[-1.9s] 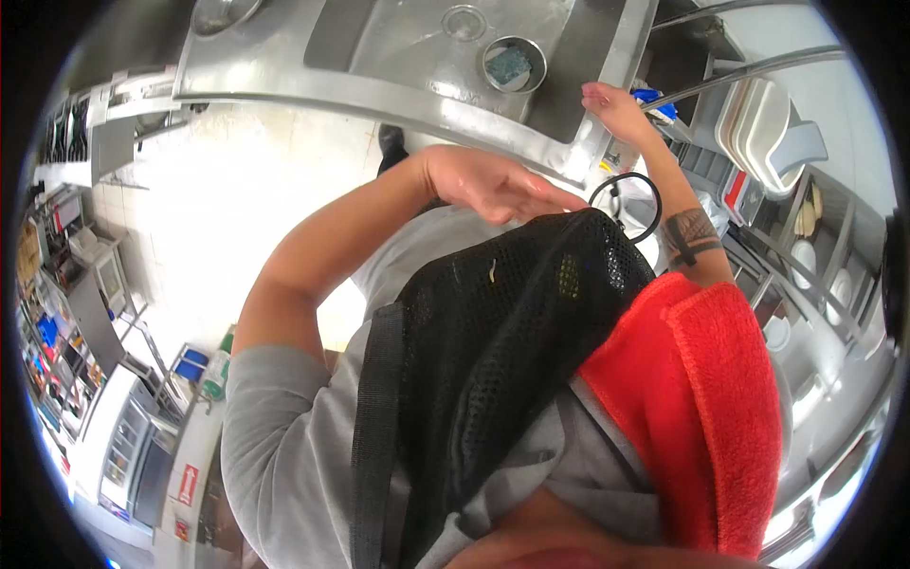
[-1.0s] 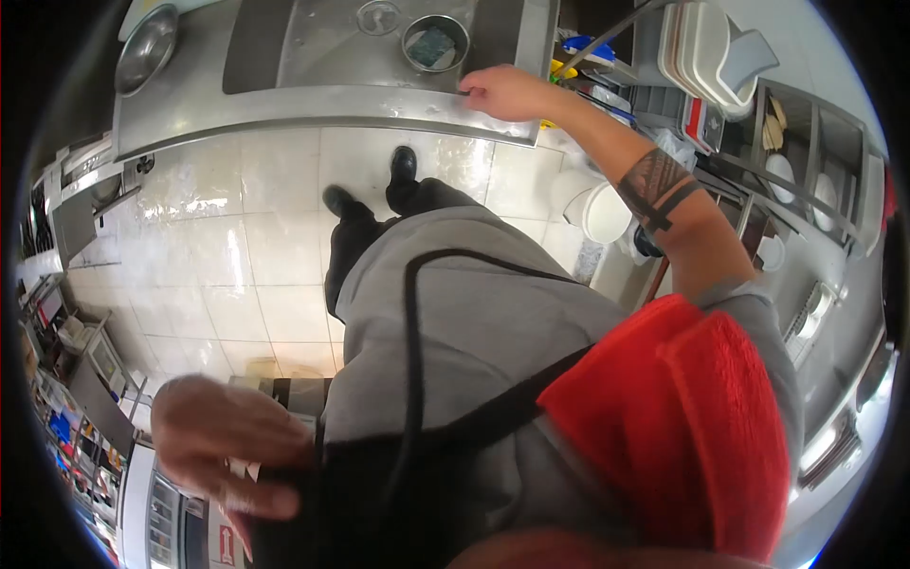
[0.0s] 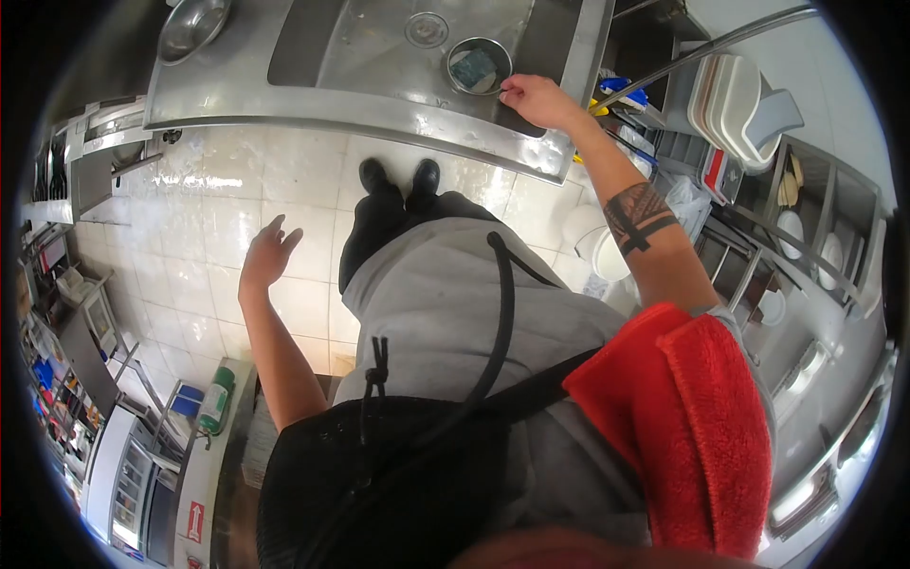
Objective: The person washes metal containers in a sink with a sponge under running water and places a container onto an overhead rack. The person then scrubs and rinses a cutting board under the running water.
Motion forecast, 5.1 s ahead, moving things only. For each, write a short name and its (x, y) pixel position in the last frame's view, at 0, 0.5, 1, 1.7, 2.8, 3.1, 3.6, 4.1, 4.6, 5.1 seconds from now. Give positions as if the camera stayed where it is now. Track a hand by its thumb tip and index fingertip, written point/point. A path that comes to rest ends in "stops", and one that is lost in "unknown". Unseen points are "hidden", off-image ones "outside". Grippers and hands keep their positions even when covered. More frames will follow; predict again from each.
large round steel container: (478, 67) (478, 67) (481, 67) (443, 30) outside outside outside (439, 11) (443, 4) (463, 1)
blue-green sponge: (473, 70) (473, 70) (473, 70) (423, 35) outside outside outside outside (443, 38) outside
left hand: (298, 233)/(279, 219) (278, 121)/(279, 120) (354, 42)/(356, 40) (423, 31)/(415, 35) outside outside outside outside/(418, 0) outside outside
right hand: (503, 97)/(506, 89) (478, 91)/(484, 92) (444, 82)/(453, 79) (423, 35)/(435, 16) outside outside outside outside (476, 9)/(456, 5) outside

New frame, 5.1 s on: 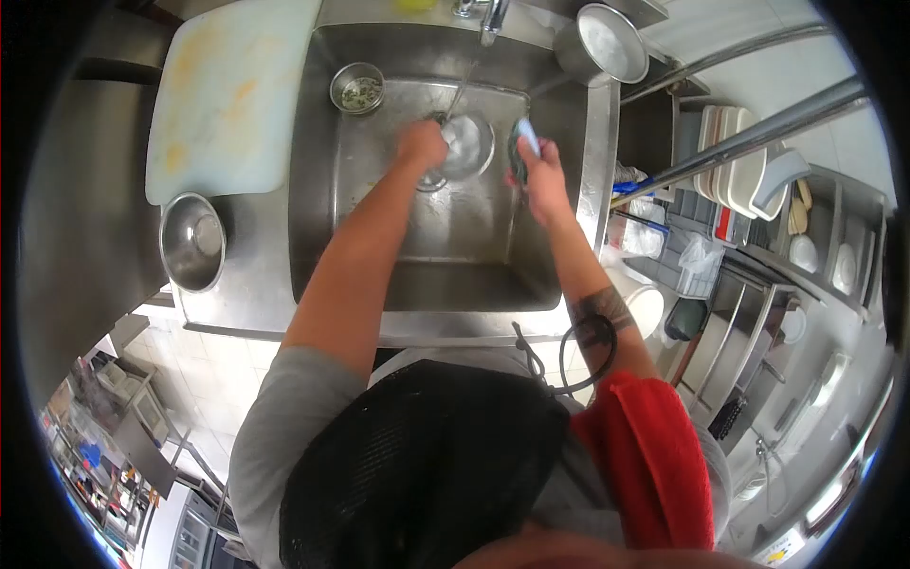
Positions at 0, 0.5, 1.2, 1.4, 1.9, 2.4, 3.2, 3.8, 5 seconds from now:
large round steel container: (459, 148) (480, 207) stops
blue-green sponge: (523, 148) (484, 191) (421, 153) (439, 163) (481, 189) (598, 34) (484, 139) stops
small round steel container: (357, 88) (364, 99) (388, 102) (387, 103) (455, 95) (492, 98) (465, 114) (448, 128) (455, 139)
small round steel container: hidden hidden (399, 125) (400, 121) (382, 134) stops
left hand: (437, 144)/(433, 139) (381, 126)/(382, 125) (398, 131)/(400, 119) (403, 126)/(399, 120) (462, 120)/(462, 115) (456, 71)/(462, 70) (435, 102)/(448, 99) (419, 113)/(438, 107) (437, 124)/(448, 128)
right hand: (524, 137)/(528, 140) (478, 191)/(484, 191) (427, 159)/(421, 115) (430, 173)/(419, 137) (476, 194)/(494, 170) (598, 48)/(596, 44) (487, 116)/(476, 108) (496, 109)/(472, 112) (447, 135)/(441, 148)

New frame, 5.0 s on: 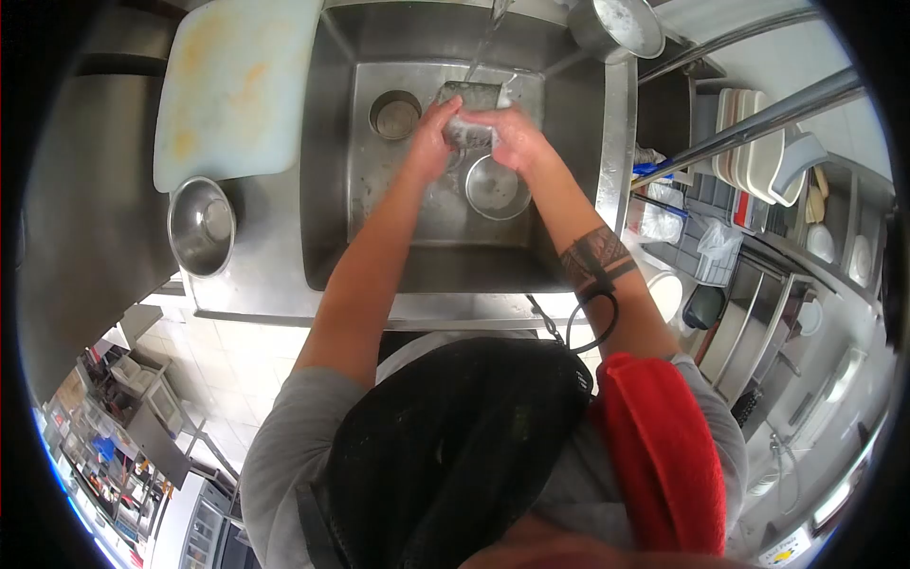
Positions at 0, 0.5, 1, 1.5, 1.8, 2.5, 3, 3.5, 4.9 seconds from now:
blue-green sponge: (502, 114) (568, 66) (644, 20) (508, 67) (482, 114) (463, 126) (446, 137) hidden (620, 23)
small round steel container: (471, 114) (434, 184) (447, 211) stops
small round steel container: (395, 115) (395, 115) (508, 90) (503, 93) (475, 80) (465, 120) (460, 127) (463, 138) (452, 94)
left hand: (452, 100)/(463, 105) (390, 141)/(390, 135) (506, 51)/(492, 60) (504, 72)/(495, 75) (458, 66)/(460, 80) (427, 96)/(434, 94) (425, 91)/(447, 99) (447, 108)/(462, 112) (459, 121)/(474, 91)
right hand: (462, 110)/(456, 124) (438, 209)/(429, 198) (639, 20)/(653, 3) (512, 75)/(511, 43) (500, 79)/(490, 76) (483, 76)/(474, 88) (427, 167)/(441, 134) (459, 96)/(454, 104) (392, 16)/(399, 33)

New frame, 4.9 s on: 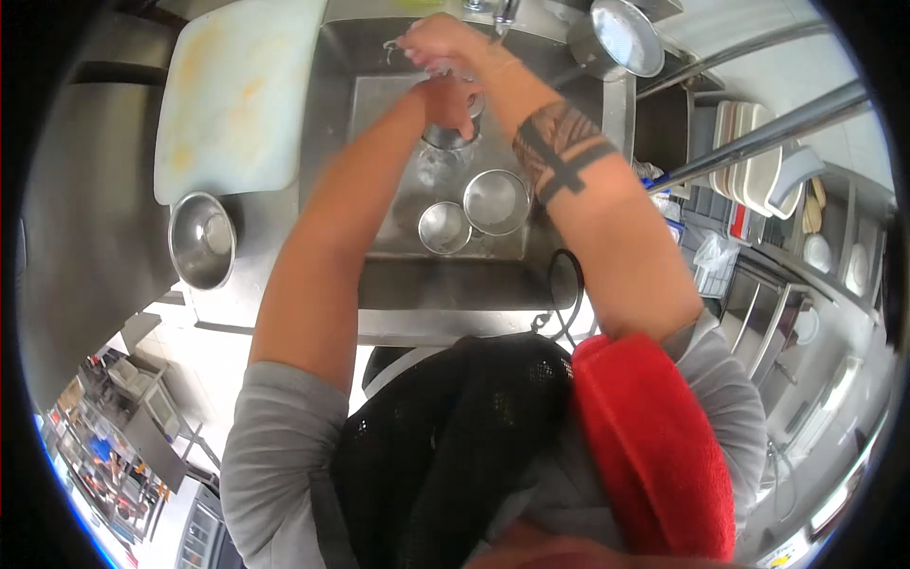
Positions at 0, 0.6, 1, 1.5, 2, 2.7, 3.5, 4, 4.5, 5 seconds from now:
small round steel container: (444, 228) (444, 228) (444, 228) (444, 228) (444, 228) (444, 228) (433, 221) (459, 90) (493, 63) (454, 88)
small round steel container: (451, 114) (453, 100) (463, 89) (454, 87) (450, 95) (469, 94) (417, 131) (265, 285) (259, 300) (259, 300)
left hand: (457, 140)/(473, 109) (422, 74)/(446, 84) (414, 83)/(438, 92) (446, 73)/(446, 67) (432, 67)/(454, 70) (487, 71)/(478, 70) (377, 123)/(395, 124) (274, 335)/(272, 330) (326, 317)/(312, 300) (412, 56)/(436, 64)
right hand: (391, 33)/(398, 51) (450, 86)/(461, 82) (452, 46)/(470, 59) (452, 44)/(454, 72) (439, 67)/(455, 74) (434, 25)/(441, 53) (431, 212)/(428, 207) (450, 84)/(468, 85) (519, 53)/(508, 50) (455, 139)/(464, 123)

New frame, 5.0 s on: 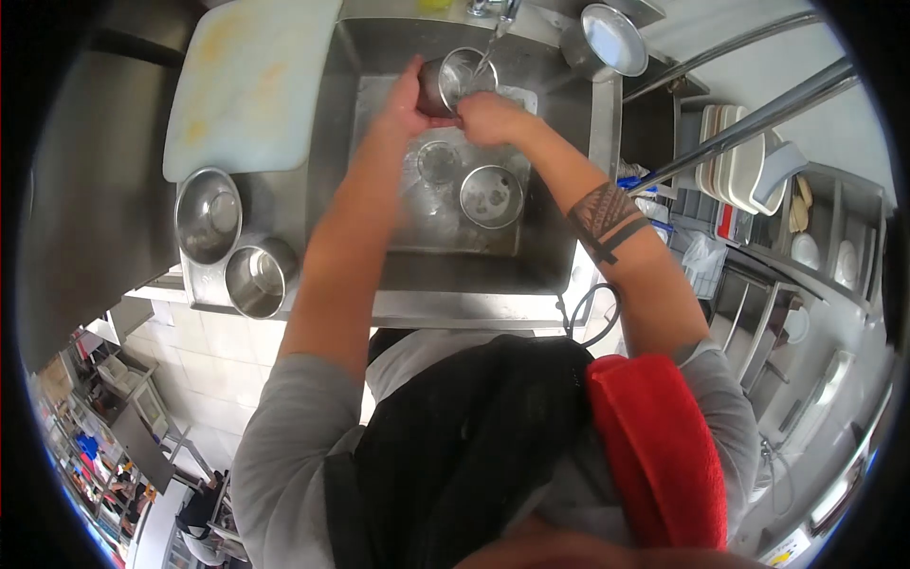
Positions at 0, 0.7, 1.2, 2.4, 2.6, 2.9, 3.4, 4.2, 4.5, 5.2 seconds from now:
large round steel container: (491, 196) (491, 196) (491, 196) (490, 177) (481, 112) (467, 82) (477, 85) (470, 110) (467, 91) (474, 95)
small round steel container: (458, 83) (475, 108) (430, 109) (430, 136) (388, 172) (239, 266) (241, 281) stops
left hand: (422, 51)/(441, 61) (444, 71)/(460, 76) (465, 126)/(456, 120) (391, 136)/(413, 126) (309, 162)/(335, 156) (267, 334)/(237, 313) (290, 315)/(258, 293) (456, 70)/(432, 57) (432, 58)/(426, 64) (427, 61)/(448, 64)
right hand: (458, 127)/(466, 114) (466, 34)/(465, 43) (456, 46)/(458, 59) (470, 143)/(477, 138) (436, 79)/(454, 69) (440, 50)/(469, 50) (499, 39)/(494, 47) (449, 78)/(454, 91) (432, 118)/(436, 109) (451, 45)/(449, 40)

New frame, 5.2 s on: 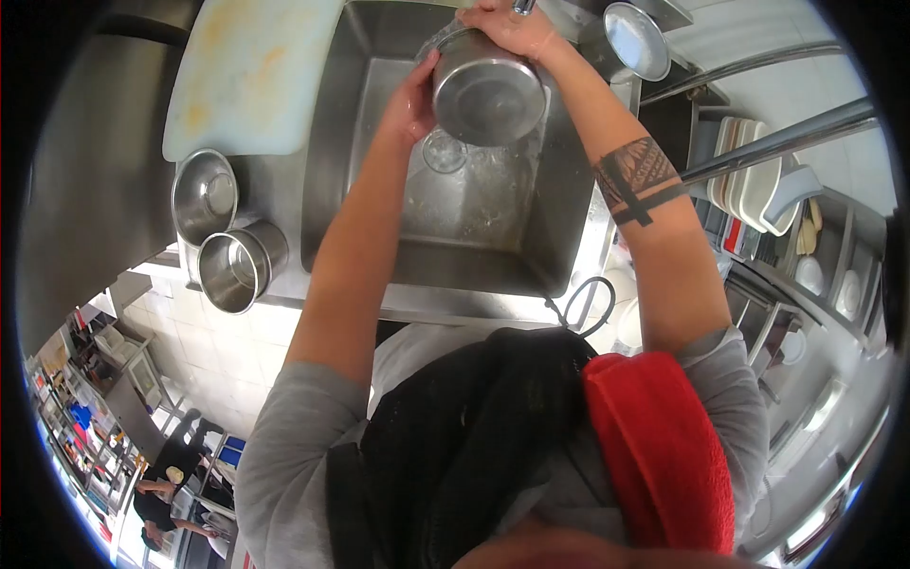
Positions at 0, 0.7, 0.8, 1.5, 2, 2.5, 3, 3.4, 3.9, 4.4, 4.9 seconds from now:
large round steel container: (483, 88) (457, 89) (466, 117) (338, 216) (210, 375) (434, 526) hidden hidden hidden hidden hidden
small round steel container: (236, 269) (236, 269) (236, 269) (212, 277) (161, 262) (426, 345) hidden hidden hidden hidden hidden
left hand: (435, 51)/(458, 54) (468, 131)/(470, 112) (444, 113)/(443, 86) (241, 314)/(219, 315) (209, 384)/(158, 378) (387, 466)/(314, 449) unknown
right hand: (461, 35)/(460, 29) (491, 107)/(485, 92) (483, 115)/(485, 109) (359, 213)/(356, 185) (308, 396)/(278, 396) (500, 492)/(543, 550) unknown

